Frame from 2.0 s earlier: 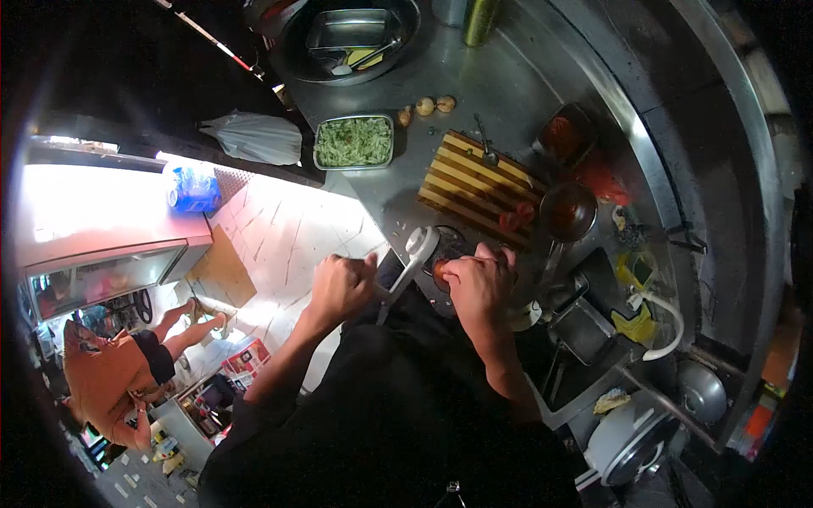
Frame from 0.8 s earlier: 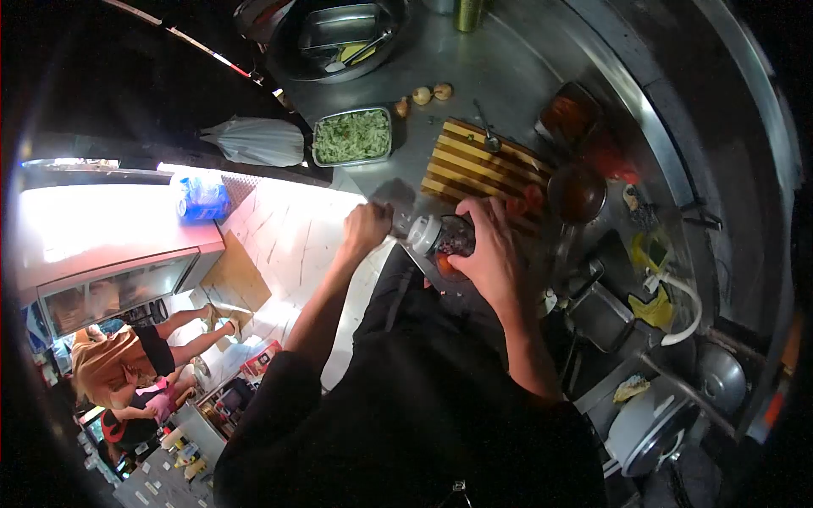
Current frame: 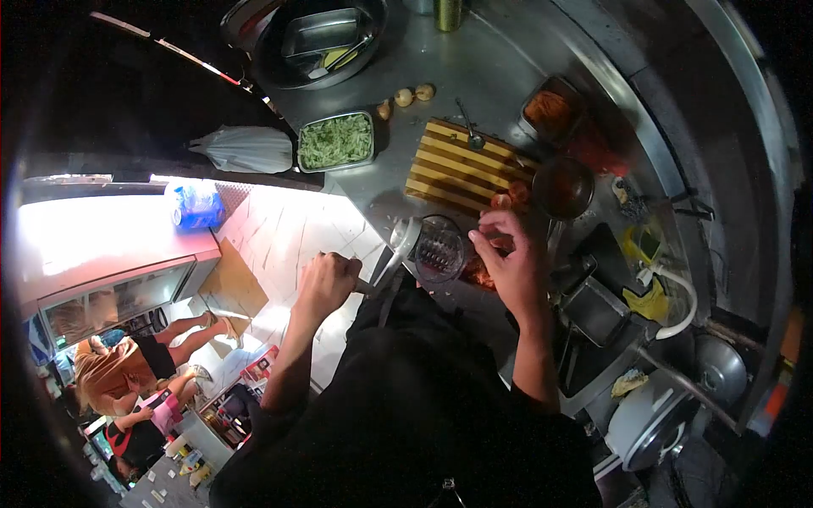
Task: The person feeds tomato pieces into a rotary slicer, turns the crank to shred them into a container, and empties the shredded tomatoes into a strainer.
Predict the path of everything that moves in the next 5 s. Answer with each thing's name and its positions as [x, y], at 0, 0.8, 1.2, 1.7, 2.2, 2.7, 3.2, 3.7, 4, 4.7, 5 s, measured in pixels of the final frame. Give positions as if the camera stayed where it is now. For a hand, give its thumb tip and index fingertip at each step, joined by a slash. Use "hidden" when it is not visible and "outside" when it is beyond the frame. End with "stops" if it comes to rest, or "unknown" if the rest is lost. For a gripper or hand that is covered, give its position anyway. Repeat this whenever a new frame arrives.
white crank handle of the rotary slicer: [381, 277] [395, 237] [392, 267] [385, 248] [392, 223] [425, 191] [405, 220] [385, 262] [417, 197] [409, 202] [416, 211]
red tomato piece: hidden [430, 256] [494, 235] hidden hidden hidden hidden hidden hidden hidden hidden
red tomato piece: [502, 202] [502, 202] [502, 202] [502, 197] [598, 305] [449, 262] [424, 267] stops
left hand: [355, 260]/[344, 280] [384, 189]/[375, 225] [366, 232]/[360, 266] [369, 227]/[360, 245] [382, 200]/[375, 214] [417, 143]/[402, 157] [397, 176]/[387, 200] [356, 240]/[354, 261] [404, 150]/[390, 167] [401, 166]/[390, 179] [406, 157]/[397, 180]
right hand: [475, 238]/[484, 222] [436, 252]/[444, 243] [511, 241]/[511, 235] [499, 201]/[494, 188] [589, 297]/[602, 292] [455, 281]/[457, 245] [433, 270]/[431, 258] [429, 270]/[431, 263] [425, 255]/[445, 220] [433, 260]/[436, 228] [431, 260]/[436, 231]

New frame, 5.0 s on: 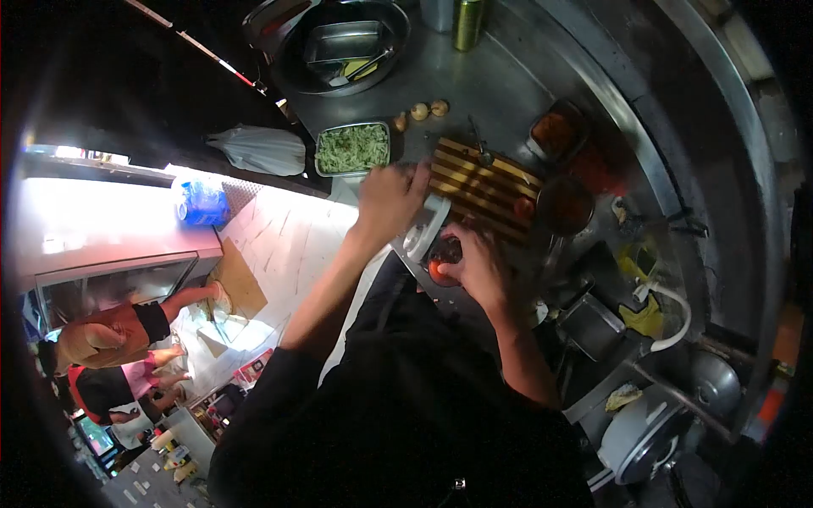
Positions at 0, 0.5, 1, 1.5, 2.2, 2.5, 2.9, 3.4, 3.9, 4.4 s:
white crank handle of the rotary slicer: [433, 216] [397, 234] [413, 234] [400, 231] [397, 271] [396, 248] [394, 242] [396, 241] [400, 230] [400, 230]
red tomato piece: [438, 269] [440, 267] [440, 267] [447, 260] [457, 250] [445, 264] [453, 262] hidden hidden hidden
red tomato piece: [523, 208] [523, 208] [523, 208] [523, 208] [523, 208] [523, 208] [523, 208] [523, 208] [527, 202] [574, 289]
left hand: [428, 166]/[416, 187] [386, 212]/[379, 229] [403, 203]/[393, 235] [392, 201]/[382, 219] [368, 249]/[365, 275] [385, 220]/[376, 239] [389, 218]/[379, 234] [391, 215]/[382, 231] [394, 205]/[387, 221] [402, 199]/[393, 211]
right hand: [443, 264]/[449, 236] [443, 260]/[448, 234] [443, 263]/[448, 229] [440, 258]/[447, 219] [494, 231]/[494, 224] [451, 262]/[464, 253] [462, 260]/[466, 256] [569, 229]/[579, 217] [520, 211]/[524, 200] [563, 294]/[585, 278]

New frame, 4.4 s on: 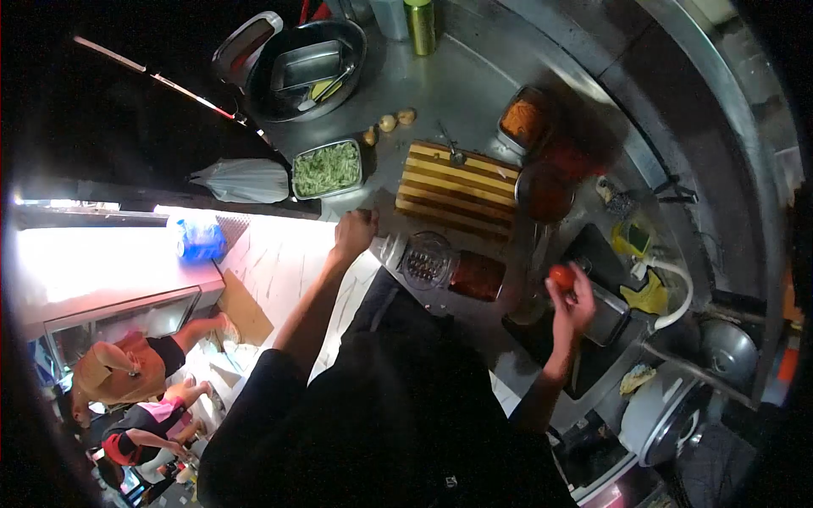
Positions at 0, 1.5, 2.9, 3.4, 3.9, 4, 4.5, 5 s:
white crank handle of the rotary slicer: [380, 241] [405, 212] [388, 223] [375, 287] [413, 206] [401, 227] [384, 234] [378, 286]
red tomato piece: [560, 277] [412, 274] stops
left hand: [377, 212]/[372, 225] [393, 174]/[390, 172] [382, 196]/[381, 207] [344, 274]/[344, 288] [395, 171]/[391, 175] [393, 181]/[392, 183] [371, 214]/[369, 224] [344, 280]/[345, 293]
right hand: [548, 284]/[569, 264] [420, 267]/[424, 237] [418, 266]/[429, 237] [415, 272]/[422, 237] stops

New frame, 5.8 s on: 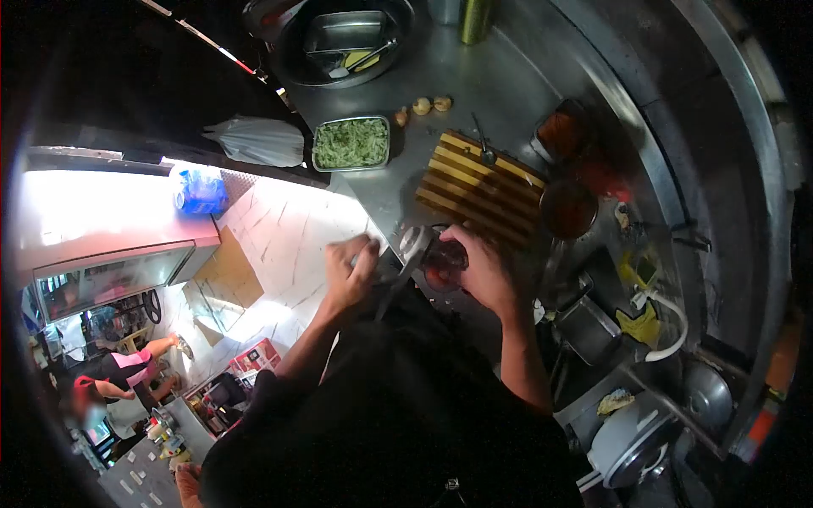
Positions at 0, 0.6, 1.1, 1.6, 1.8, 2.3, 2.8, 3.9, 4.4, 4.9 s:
white crank handle of the rotary slicer: [398, 282] [433, 210] [390, 273] [416, 233] [395, 282] [391, 250] [395, 249] [397, 231] stops
red tomato piece: [440, 271] [434, 270] [433, 274] [443, 265] [447, 261] [443, 270] [556, 294] hidden hidden hidden
metal mesh strainer with handle: [568, 208] [568, 208] [568, 208] [568, 208] [568, 208] [568, 208] [568, 208] [561, 201] [572, 212] [573, 416]
left hand: [372, 244]/[366, 262] [425, 164]/[424, 169] [364, 254]/[361, 267] [407, 204]/[405, 213] [365, 258]/[356, 277] [378, 228]/[372, 239] [378, 231]/[370, 245] [343, 308]/[344, 308] [345, 328]/[347, 331] [377, 366]/[379, 363]
right hand: [445, 267]/[446, 235] [443, 268]/[451, 231] [452, 253]/[466, 222] [476, 262]/[481, 254] [461, 268]/[465, 256] [448, 265]/[456, 258] [559, 289]/[559, 282] [535, 277]/[557, 273] [548, 275]/[543, 283] [526, 456]/[514, 459]

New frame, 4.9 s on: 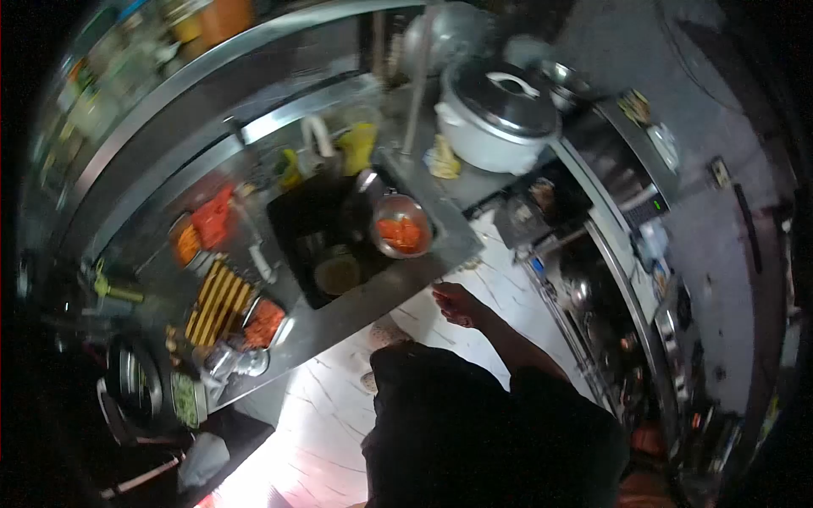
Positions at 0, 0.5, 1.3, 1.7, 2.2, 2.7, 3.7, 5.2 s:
white crank handle of the rotary slicer: [210, 381] [210, 381] [210, 381] [210, 381] [210, 381] [210, 381] [210, 381] [178, 354]
metal mesh strainer with handle: [401, 226] [550, 225] [547, 196] [543, 200] [536, 208] [522, 222] [210, 284] [200, 287]
left hand: [366, 422]/[368, 419] [364, 389]/[365, 387] [472, 356]/[467, 359] [464, 361]/[460, 357] [458, 369]/[452, 366] [412, 390]/[412, 389] [299, 429]/[306, 425] [150, 361]/[153, 355]
right hand: [437, 282]/[441, 296] [544, 255]/[543, 265] [543, 217]/[547, 215] [538, 212]/[542, 212] [517, 211]/[518, 213] [511, 280]/[515, 290] [247, 277]/[243, 270] [201, 333]/[201, 343]

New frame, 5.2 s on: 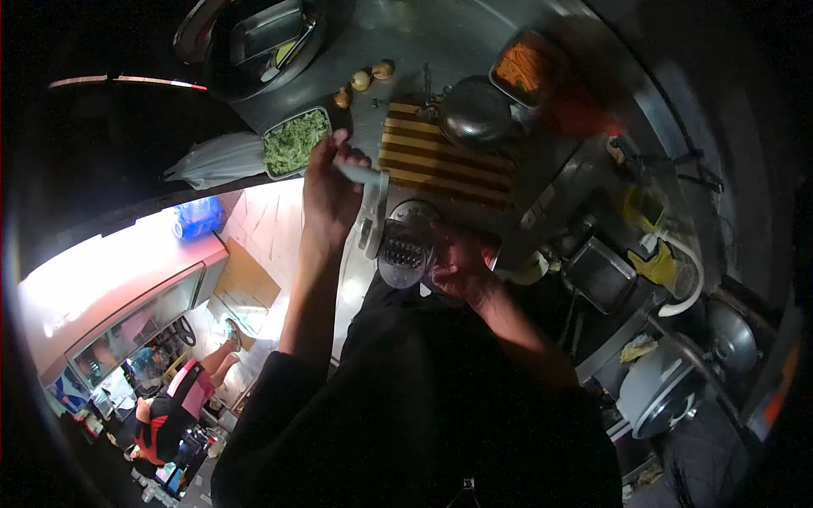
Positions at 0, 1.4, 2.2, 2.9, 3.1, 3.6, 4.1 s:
white crank handle of the rotary slicer: [377, 193] [357, 278] stops
left hand: [326, 138]/[341, 138] [302, 254]/[307, 276] [308, 253]/[310, 270] [304, 259]/[308, 273] [305, 258]/[309, 272] [302, 257]/[306, 270] [301, 263]/[306, 279]
right hand: [440, 230]/[419, 221] [449, 239]/[436, 241] [484, 287]/[488, 265] [456, 260]/[459, 242] [472, 267]/[469, 249] [456, 299]/[447, 272] [419, 278]/[408, 246]

